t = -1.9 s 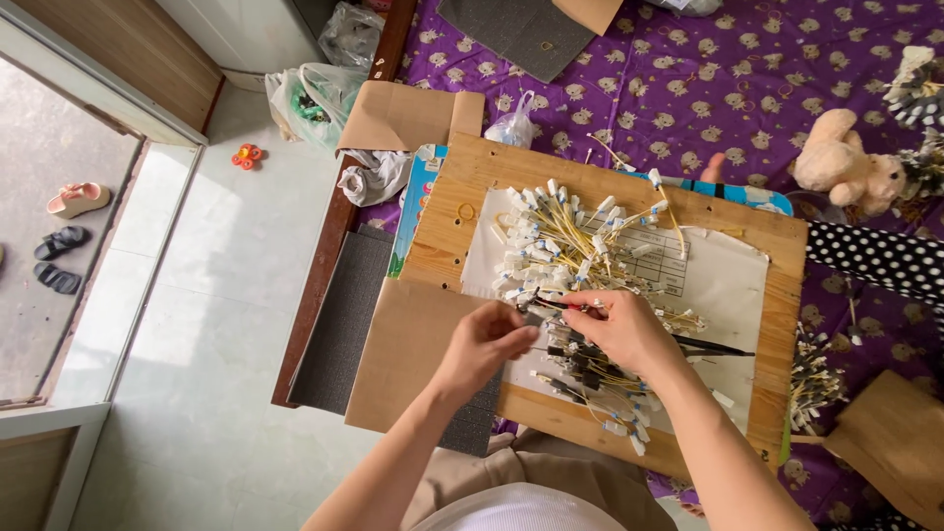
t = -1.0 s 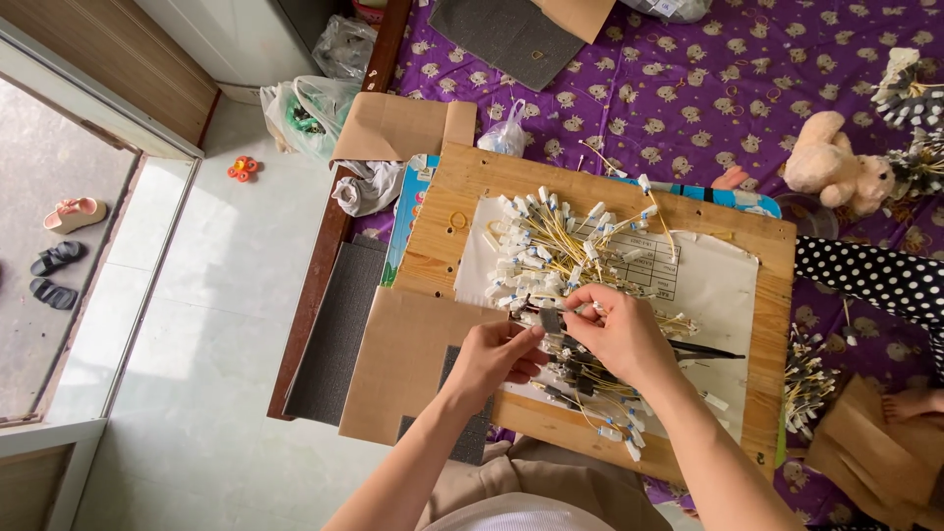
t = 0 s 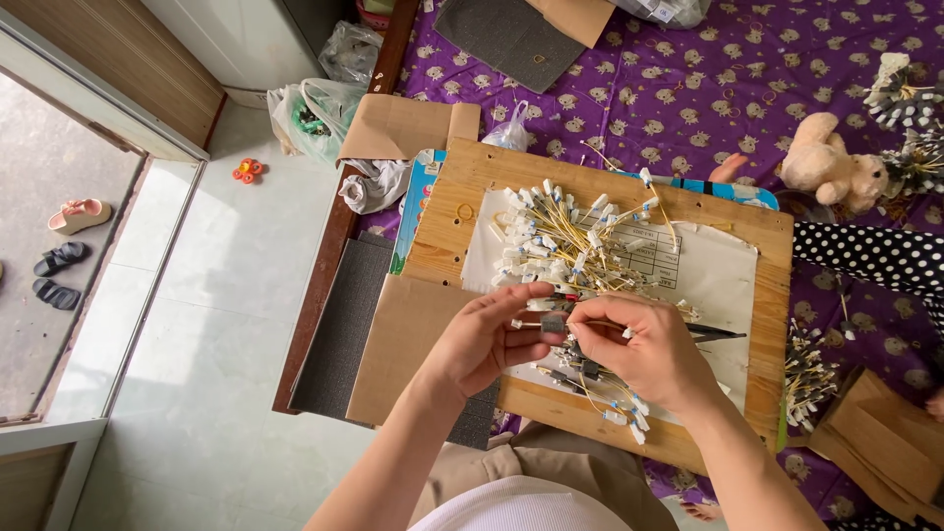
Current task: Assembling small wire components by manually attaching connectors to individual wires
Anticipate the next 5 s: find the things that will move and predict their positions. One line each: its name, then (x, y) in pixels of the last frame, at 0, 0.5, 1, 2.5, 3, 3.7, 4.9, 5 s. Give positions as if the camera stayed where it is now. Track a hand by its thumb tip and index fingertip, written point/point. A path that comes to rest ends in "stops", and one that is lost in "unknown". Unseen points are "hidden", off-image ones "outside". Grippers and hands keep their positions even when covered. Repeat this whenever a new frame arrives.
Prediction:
small dark foam square: hidden hidden hidden hidden (543, 307) (554, 297) (565, 311) (565, 311)
left hand: (526, 297)/(549, 290) (564, 340)/(563, 285) (595, 329)/(597, 324) (473, 363)/(454, 353) (553, 312)/(543, 319) (560, 297)/(550, 311) (564, 329)/(565, 297) (566, 327)/(563, 295)
right hand: (575, 327)/(566, 327) (572, 315)/(568, 321) (646, 312)/(622, 287) (570, 303)/(563, 297) (574, 300)/(564, 294) (578, 303)/(564, 294) (582, 315)/(578, 320) (584, 317)/(578, 322)

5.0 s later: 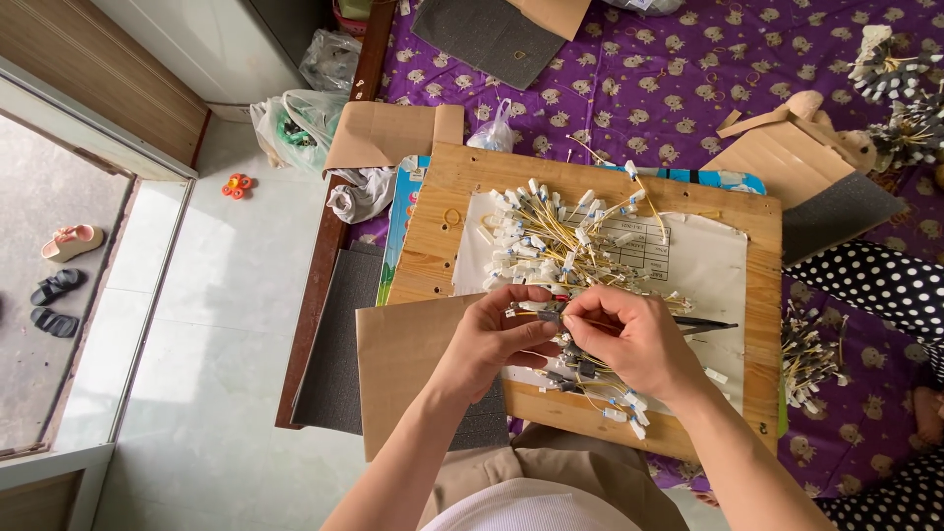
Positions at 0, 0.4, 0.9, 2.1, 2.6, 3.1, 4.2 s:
brown backing sheet with dark foam squares: (431, 375) (431, 375) (431, 375) (426, 363) (424, 325) (418, 332) (424, 336)
yellow wire with white connectors: (566, 317) (574, 324) (581, 335) hidden hidden hidden hidden
yellow wire with white and blue connector: (652, 204) (652, 204) (652, 204) (752, 177) (504, 384) (487, 389) (548, 295)
small dark foam square: (550, 316) (553, 316) (572, 334) hidden hidden hidden hidden
small dark foam square: hidden hidden hidden hidden hidden (431, 388) (491, 274)
left hand: (552, 331)/(548, 299) (513, 289)/(536, 272) (567, 350)/(575, 314) (427, 441)/(418, 394) (433, 401)/(432, 373) (455, 394)/(434, 382) (511, 283)/(486, 267)
right hand: (569, 321)/(563, 326) (572, 327)/(570, 333) (574, 342)/(581, 359) (739, 177)/(742, 175) (492, 383)/(481, 370) (500, 388)/(480, 364) (550, 293)/(545, 295)

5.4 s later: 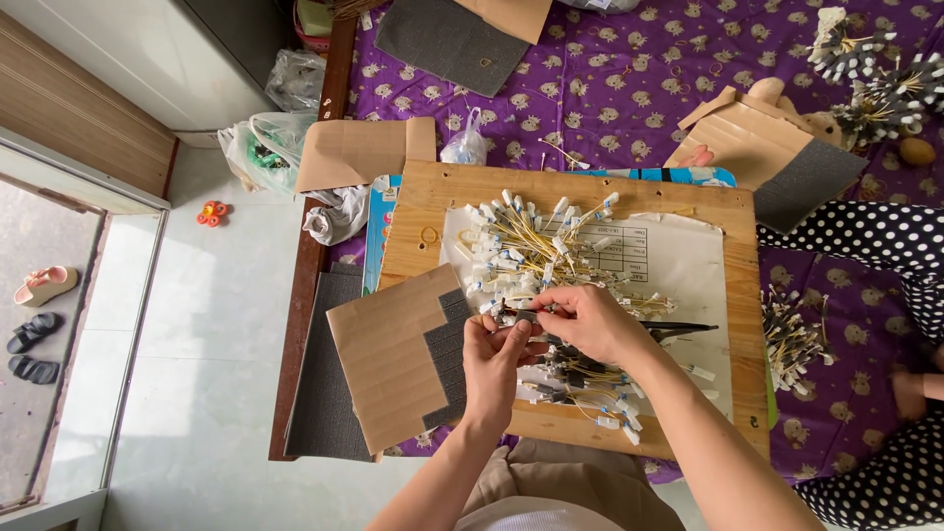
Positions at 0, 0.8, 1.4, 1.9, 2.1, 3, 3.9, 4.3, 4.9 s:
yellow wire with white and blue connector: (534, 311) (537, 315) (538, 349) (556, 360) (557, 362) hidden hidden hidden hidden
small dark foam square: (525, 317) (522, 312) (523, 355) (540, 362) (545, 365) hidden hidden hidden hidden
small dark foam square: hidden hidden hidden hidden hidden hidden hidden (493, 357) (514, 309)
left hand: (523, 323)/(497, 327) (484, 312)/(527, 328) (529, 364)/(517, 328) (534, 383)/(526, 319) (548, 388)/(537, 329) (455, 356)/(457, 344) (424, 430)/(417, 445) (501, 362)/(479, 342) (521, 314)/(501, 319)
right hand: (539, 315)/(527, 317) (538, 308)/(538, 319) (540, 367)/(535, 372) (555, 362)/(553, 374) (556, 360)/(552, 370) (566, 245)/(558, 244) (513, 308)/(509, 307) (525, 319)/(520, 310) (532, 316)/(522, 308)

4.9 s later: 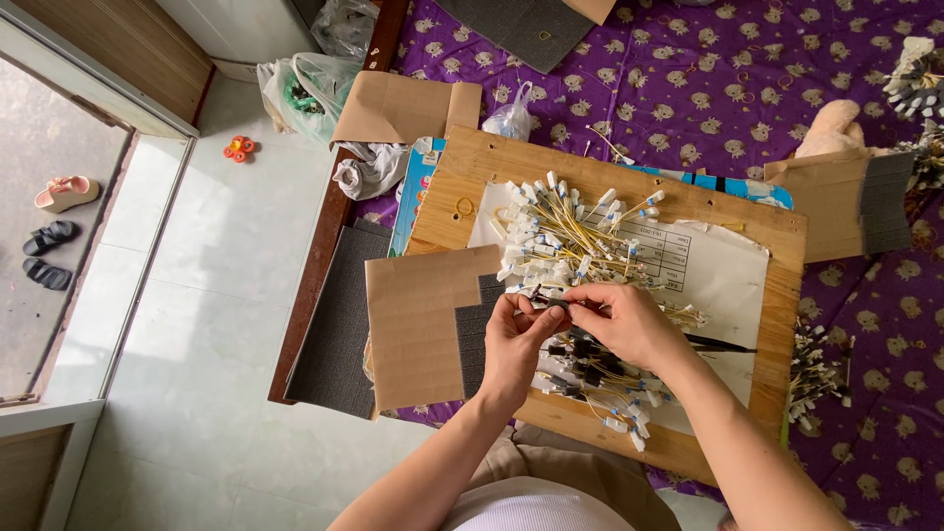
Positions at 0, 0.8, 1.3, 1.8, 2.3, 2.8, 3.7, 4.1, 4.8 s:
yellow wire with white connectors: (566, 301) (578, 318) (567, 327) (573, 334) (616, 348) hidden hidden hidden hidden
small bunch of yellow wires with white connectors: hidden hidden hidden hidden hidden (589, 224) (572, 253) (555, 311) (594, 283)
small dark foam square: (552, 299) (561, 301) (553, 326) (561, 332) (580, 347) hidden hidden hidden hidden
left hand: (559, 306)/(536, 307) (513, 289)/(567, 306) (564, 338)/(551, 292) (559, 349)/(550, 280) (583, 347)/(581, 342) (551, 340)/(551, 327) (572, 272)/(585, 256) (530, 270)/(528, 267) (524, 287)/(519, 295)
right hand: (571, 310)/(561, 300) (581, 314)/(576, 323) (576, 330)/(567, 334) (576, 331)/(576, 346) (610, 312)/(605, 330) (590, 237)/(599, 243) (565, 281)/(548, 257) (548, 317)/(528, 327) (560, 303)/(560, 299)

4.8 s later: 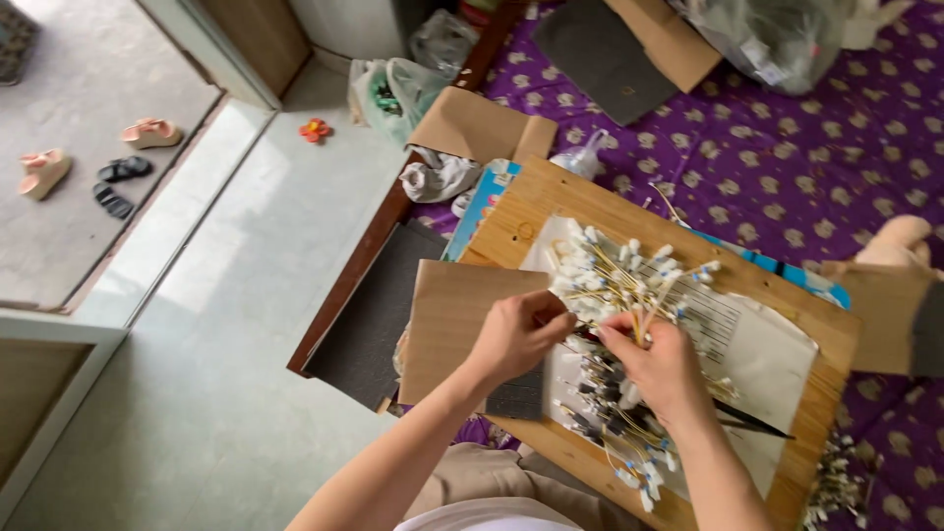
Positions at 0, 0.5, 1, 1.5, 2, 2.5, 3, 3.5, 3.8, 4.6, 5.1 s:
small bunch of yellow wires with white connectors: (642, 332) (633, 347) (636, 346) (636, 342) (642, 348) (642, 351) (658, 361) (678, 364) (657, 376) (658, 383) (766, 386)
small dark foam square: hidden hidden hidden hidden (517, 333) (590, 353) (604, 345) (617, 337) (599, 380) (605, 375) hidden
left hand: (575, 320)/(566, 326) (570, 332)/(547, 345) (507, 357)/(499, 324) (511, 358)/(497, 330) (519, 349)/(503, 332) (589, 365)/(567, 315) (600, 361)/(569, 318) (571, 317)/(603, 350) (595, 379)/(612, 365) (606, 397)/(619, 329) (614, 383)/(613, 369)
right hand: (604, 343)/(604, 339) (601, 353)/(606, 354) (602, 350)/(609, 353) (605, 351)/(610, 353) (609, 356)/(609, 352) (608, 356)/(607, 347) (623, 369)/(618, 360) (632, 361)/(638, 366) (617, 379)/(618, 389) (615, 380)/(613, 384) (757, 351)/(726, 341)

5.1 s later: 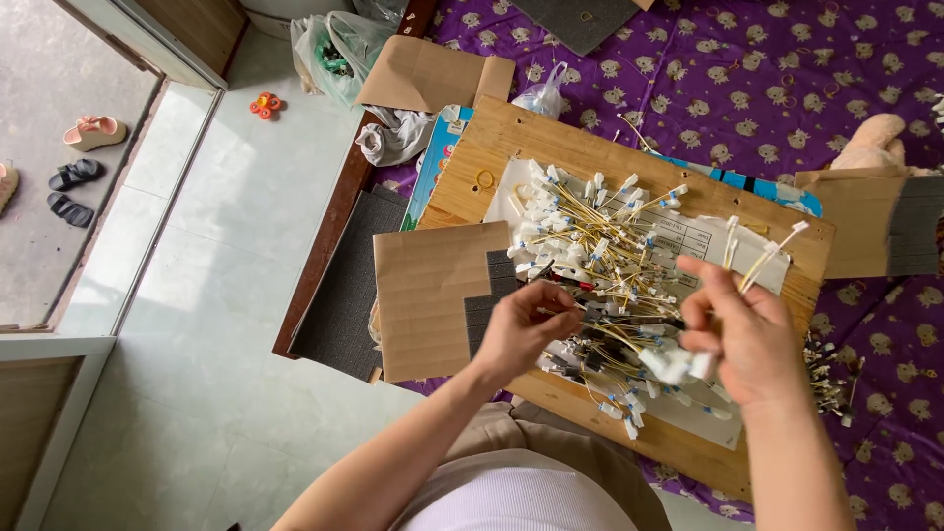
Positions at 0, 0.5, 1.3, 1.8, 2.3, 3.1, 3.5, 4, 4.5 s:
small bunch of yellow wires with white connectors: (723, 302) (619, 296) (606, 289) (609, 291) (613, 290) (624, 298) (618, 300) (616, 298) (698, 297)
small dark foam square: hidden hidden hidden (488, 299) (559, 292) (562, 279) (559, 291) (563, 293) hidden
left hand: (577, 320)/(576, 306) (570, 276)/(567, 271) (484, 316)/(475, 306) (495, 309)/(480, 297) (559, 300)/(524, 248) (511, 242)/(566, 268) (557, 304)/(555, 267) (552, 298)/(554, 244) (585, 315)/(577, 308)
right hand: (713, 268)/(684, 263) (590, 297)/(581, 296) (573, 292)/(576, 284) (569, 294)/(570, 283) (570, 290)/(570, 282) (580, 302)/(582, 298) (577, 298)/(578, 295) (582, 297)/(581, 302) (690, 258)/(675, 248)

